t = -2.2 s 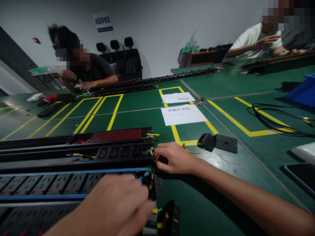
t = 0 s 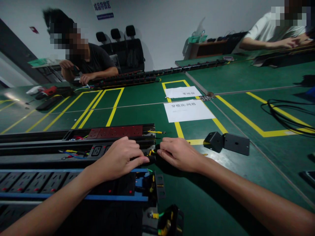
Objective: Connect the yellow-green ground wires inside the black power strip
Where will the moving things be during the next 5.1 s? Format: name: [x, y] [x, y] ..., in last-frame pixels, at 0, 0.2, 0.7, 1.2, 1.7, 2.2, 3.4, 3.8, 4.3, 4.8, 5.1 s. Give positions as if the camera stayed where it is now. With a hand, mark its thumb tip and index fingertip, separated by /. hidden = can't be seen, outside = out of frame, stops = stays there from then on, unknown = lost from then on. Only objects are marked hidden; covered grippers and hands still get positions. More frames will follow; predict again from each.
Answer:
right hand: [159, 151]/[166, 157] [160, 154]/[165, 159] [159, 155]/[164, 159] [155, 144]/[159, 149] [156, 148]/[157, 150] [160, 156]/[162, 160] [155, 150]/[156, 152] [157, 147]/[157, 149] stops

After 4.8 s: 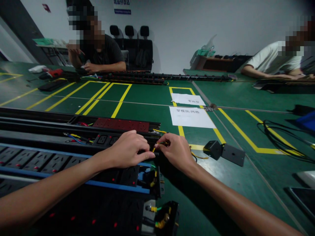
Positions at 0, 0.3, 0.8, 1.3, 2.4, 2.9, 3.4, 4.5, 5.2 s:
short yellow-green ground wire with ring terminals: [156, 147] [156, 146] [157, 149] [156, 148] [156, 146] [155, 146] [156, 146] [158, 140] [164, 148]
left hand: [154, 156]/[143, 158] [154, 156]/[144, 158] [154, 156]/[145, 157] [154, 155]/[145, 157] [155, 155]/[145, 157] [155, 155]/[145, 157] [155, 155]/[144, 157] [155, 149]/[155, 148] [156, 142]/[153, 148]
right hand: [158, 144]/[158, 145] [158, 144]/[158, 145] [160, 148]/[159, 151] [161, 152]/[160, 157] [159, 146]/[160, 150] [160, 144]/[160, 148] [163, 142]/[163, 145] [163, 146]/[163, 144] [178, 130]/[184, 136]

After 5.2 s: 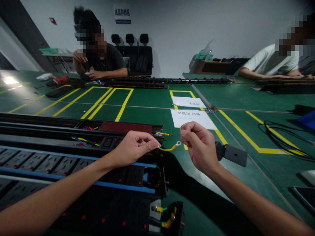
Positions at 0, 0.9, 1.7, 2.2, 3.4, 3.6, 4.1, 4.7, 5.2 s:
short yellow-green ground wire with ring terminals: [168, 149] [162, 147] [165, 149] [165, 148] [159, 146] [161, 140] stops
left hand: [160, 144]/[158, 149] [162, 152]/[158, 148] [160, 151]/[157, 151] [160, 150]/[155, 150] [157, 142]/[155, 142] [157, 139]/[155, 133] [153, 139]/[146, 140] [155, 139]/[147, 142] [155, 140]/[146, 143]
right hand: [181, 132]/[186, 137] [166, 144]/[168, 143] [185, 135]/[188, 139] [188, 127]/[193, 133] [162, 151]/[166, 156] [165, 147]/[169, 154] stops

